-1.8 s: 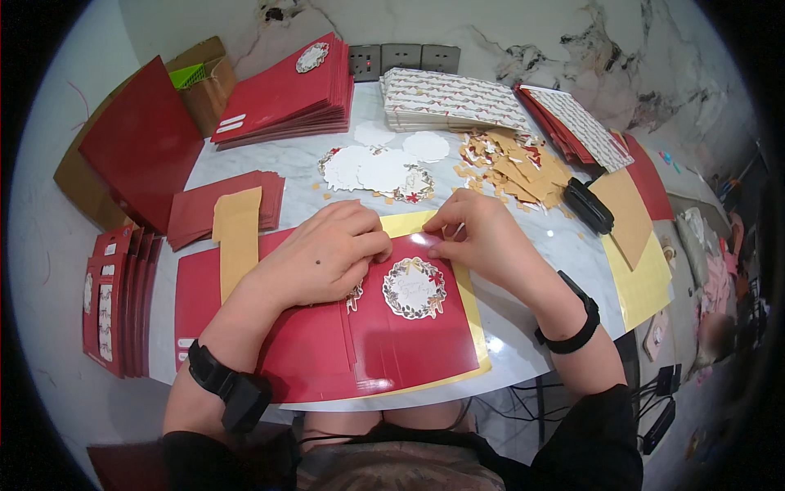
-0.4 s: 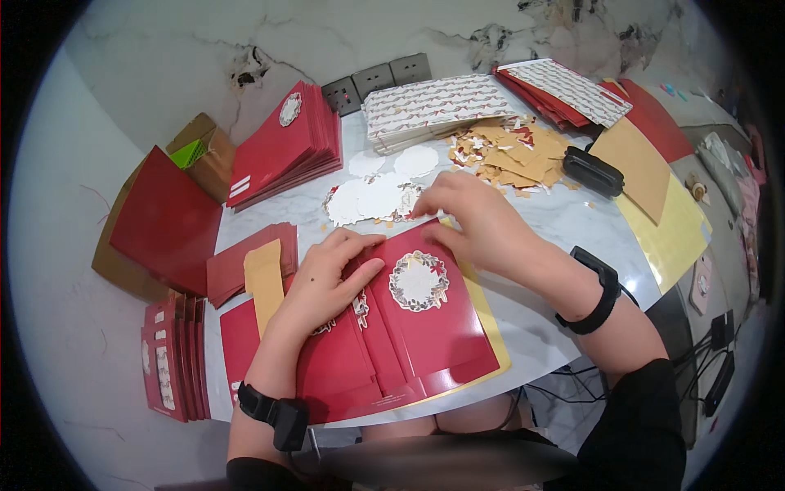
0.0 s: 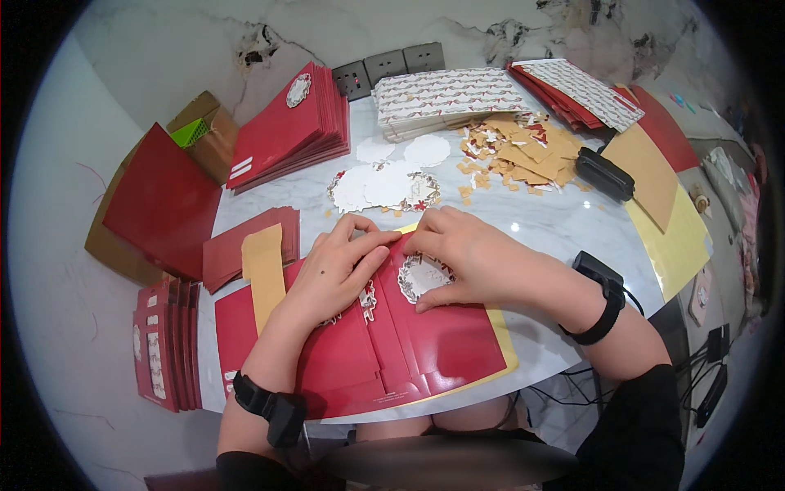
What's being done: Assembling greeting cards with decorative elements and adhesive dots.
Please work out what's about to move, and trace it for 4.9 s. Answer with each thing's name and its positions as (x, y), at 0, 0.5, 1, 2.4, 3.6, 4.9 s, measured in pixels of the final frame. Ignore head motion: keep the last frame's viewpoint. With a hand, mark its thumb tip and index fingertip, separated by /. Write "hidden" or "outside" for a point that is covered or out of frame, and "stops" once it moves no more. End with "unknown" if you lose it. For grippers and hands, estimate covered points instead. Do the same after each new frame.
white floral wreath cutout: (424, 277) (434, 287) (427, 287) (432, 284) (441, 285) (442, 291)
left hand: (379, 255)/(392, 236) (387, 268)/(405, 252) (387, 269)/(400, 258) (405, 278)/(408, 253) (405, 290)/(421, 263) (398, 290)/(430, 271)
right hand: (425, 303)/(418, 255) (428, 287)/(424, 256) (427, 314)/(414, 258) (431, 265)/(422, 253) (449, 261)/(454, 258) (447, 265)/(452, 257)

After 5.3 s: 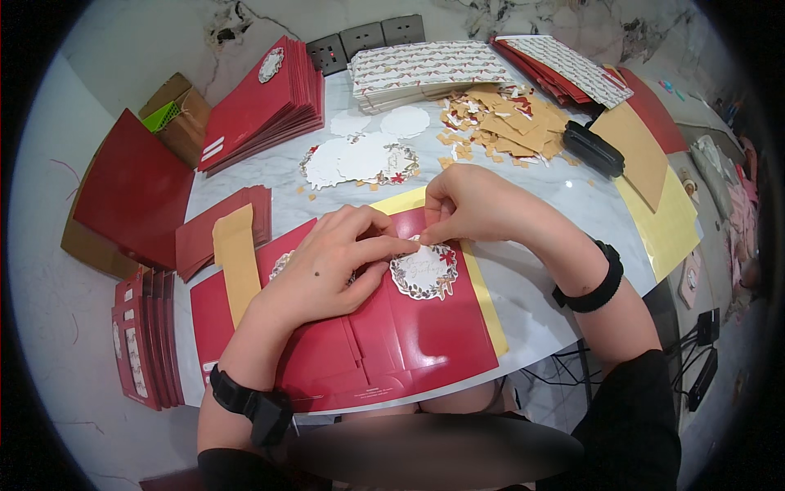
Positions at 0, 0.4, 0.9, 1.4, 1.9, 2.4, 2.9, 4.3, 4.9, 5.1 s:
white floral wreath cutout: (423, 269) (423, 267) (424, 266) (420, 252) (374, 284) (335, 279) stops
red card blank: (424, 319) (424, 319) (415, 310) (415, 304) (375, 325) (367, 359) (367, 359) (367, 359) hidden hidden
tan adhesive dot sheet: (235, 258) (235, 258) (235, 258) (235, 258) (235, 258) (235, 258) (234, 278) (373, 123) (326, 214) (316, 214)
bunch of decorated red cards: (319, 354) (319, 354) (308, 345) (305, 339) (299, 344) (299, 349) (309, 358) (217, 323) stops
left hand: (376, 266)/(409, 249) (376, 268)/(406, 250) (348, 233)/(335, 199) (349, 231)/(321, 221) (317, 211)/(307, 208) (346, 240)/(345, 220) (375, 265)/(364, 227) (306, 216)/(304, 193) (333, 194)/(348, 183) (318, 186)/(330, 178)
right hand: (433, 242)/(441, 232) (429, 240)/(440, 227) (433, 226)/(435, 204) (424, 197)/(435, 191) (376, 230)/(385, 219) (383, 216)/(388, 213) (239, 231)/(267, 202) (423, 133)/(423, 52) (396, 218)/(370, 153) (411, 200)/(370, 175)

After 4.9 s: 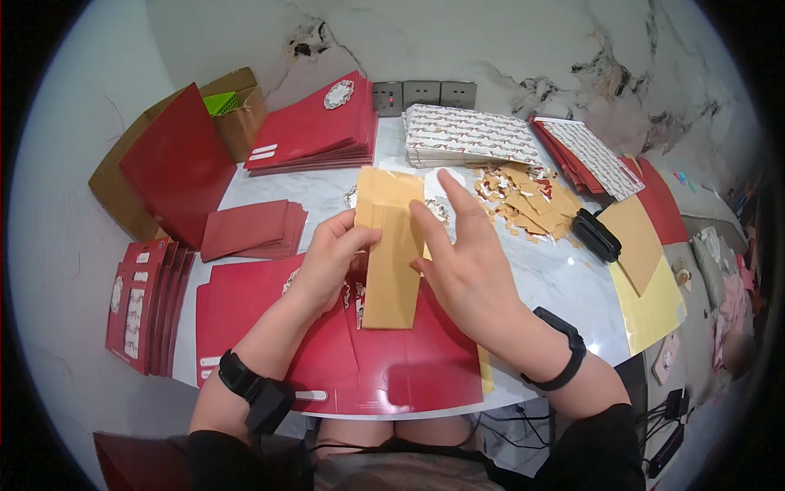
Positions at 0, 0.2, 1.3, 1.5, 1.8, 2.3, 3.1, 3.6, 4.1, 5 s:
tan adhesive dot sheet: (391, 248) (377, 243) (376, 270) (371, 274) (368, 275) (369, 287) (379, 295) (383, 290) (331, 217) (318, 214)
small strip of adhesive dots: hidden hidden hidden hidden hidden hidden hidden (422, 233) (435, 214) (397, 229)
left hand: (377, 229)/(390, 223) (363, 219)/(374, 214) (399, 247)/(385, 216) (396, 244)/(372, 213) (393, 241)/(366, 205) (401, 255)/(371, 216) (411, 263)/(382, 235) (407, 261)/(378, 231) (314, 197)/(303, 182) (363, 205)/(416, 228)
right hand: (425, 263)/(422, 206) (440, 251)/(416, 223) (423, 259)/(404, 208) (416, 266)/(398, 210) (418, 263)/(403, 223) (421, 254)/(394, 225) (420, 247)/(413, 239) (430, 228)/(422, 238) (444, 211)/(435, 217) (423, 256)/(410, 229)

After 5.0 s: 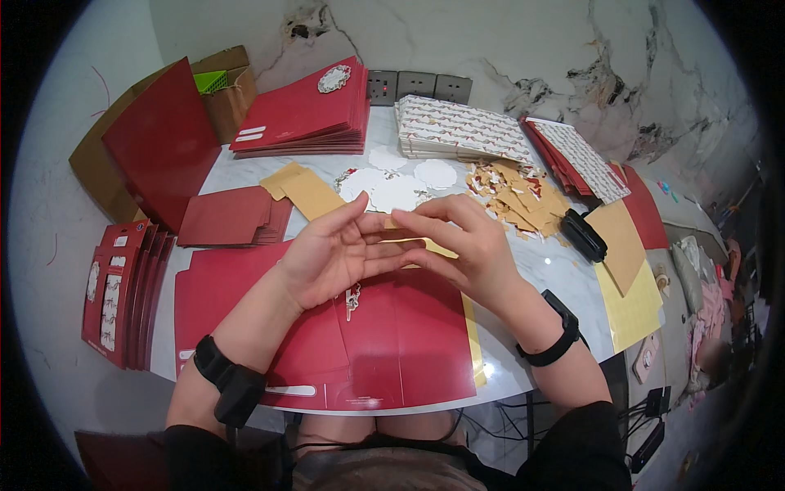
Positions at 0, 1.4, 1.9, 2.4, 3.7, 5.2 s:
small strip of adhesive dots: (392, 218) (398, 239) (399, 238) (396, 236) (380, 219) (355, 188)
left hand: (358, 191)/(410, 219) (399, 298)/(401, 245) (399, 297)/(402, 245) (395, 291)/(401, 242) (388, 279)/(384, 228) (380, 236)/(368, 193)
right hand: (418, 247)/(408, 218) (434, 296)/(444, 291) (441, 309)/(447, 305) (430, 296)/(436, 290) (476, 208)/(468, 203) (434, 200)/(436, 195)

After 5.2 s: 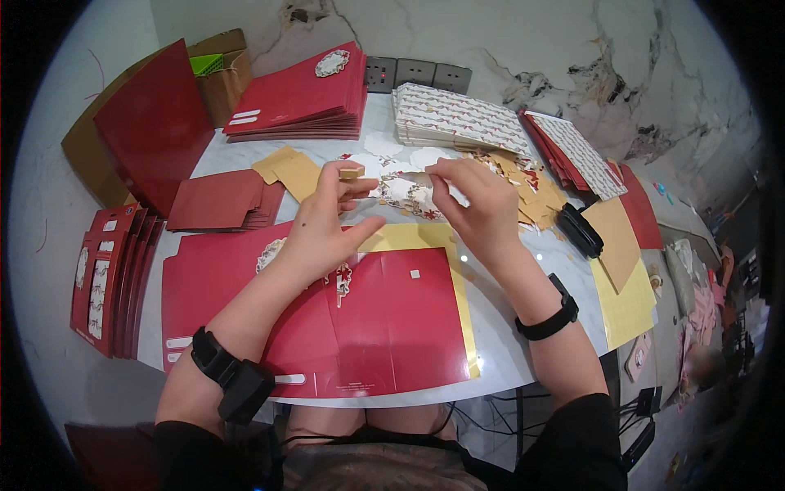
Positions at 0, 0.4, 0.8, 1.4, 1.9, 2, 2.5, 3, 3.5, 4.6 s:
bunch of decorated red cards: (221, 285) (221, 285) (221, 285) (221, 285) (221, 285) (221, 285) (221, 285) (221, 285) (221, 285) (281, 326)
red card blank: (400, 322) (400, 322) (400, 322) (400, 322) (400, 322) (400, 322) (400, 322) (402, 333) (409, 325) (373, 318)
white floral wreath cutout: (402, 190) (401, 221) (408, 220) (425, 302) (423, 293) (422, 293) (422, 294) (423, 293) (423, 291) (377, 293)
small strip of adhesive dots: (350, 173) (346, 169) (353, 174) (388, 208) (401, 228) (404, 233) (415, 246) (419, 247) (392, 211) (370, 190)
left hand: (374, 222)/(363, 178) (381, 221)/(363, 168) (391, 233)/(365, 175) (389, 262)/(394, 207) (392, 274)/(407, 227) (396, 279)/(411, 231) (406, 289)/(417, 244) (405, 288)/(423, 245) (378, 238)/(392, 205) (369, 254)/(380, 196)
right hand: (431, 187)/(433, 182) (421, 213)/(422, 202) (433, 211)/(441, 197) (441, 289)/(449, 290) (446, 279)/(453, 285) (444, 279)/(452, 285) (442, 282)/(460, 282) (438, 269)/(436, 249) (439, 254)/(441, 244) (384, 243)/(398, 253)

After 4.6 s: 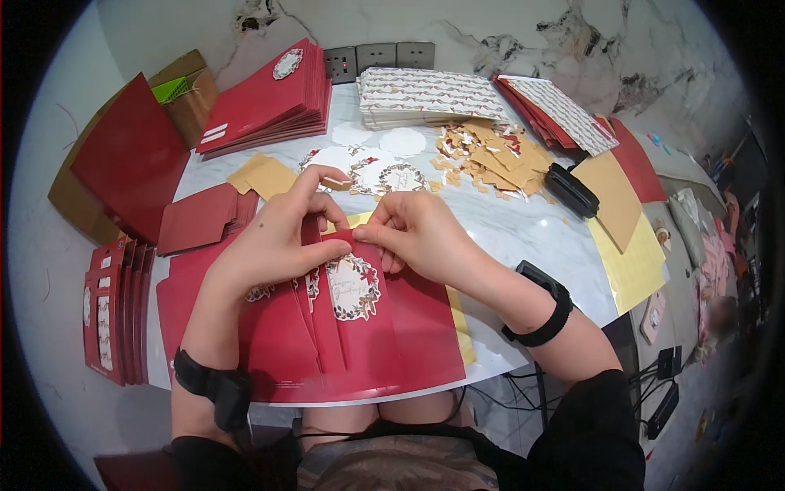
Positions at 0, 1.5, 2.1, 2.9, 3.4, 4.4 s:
bunch of decorated red cards: (270, 331) (211, 296) stops
red card blank: (353, 313) (338, 330) (325, 338) stops
white floral wreath cutout: (352, 287) (332, 300) stops
small strip of adhesive dots: (335, 183) (317, 155) (359, 204) (373, 201) stops
left hand: (344, 248)/(346, 187) (328, 202)/(327, 157) (356, 208)/(372, 198) (380, 273)/(383, 191) (379, 274)/(382, 194) (373, 271)/(376, 197)
right hand: (359, 234)/(375, 242) (342, 295)/(353, 288) (383, 211)/(382, 197) (416, 250)/(417, 248) (416, 254)/(420, 252) (409, 271)/(413, 265)

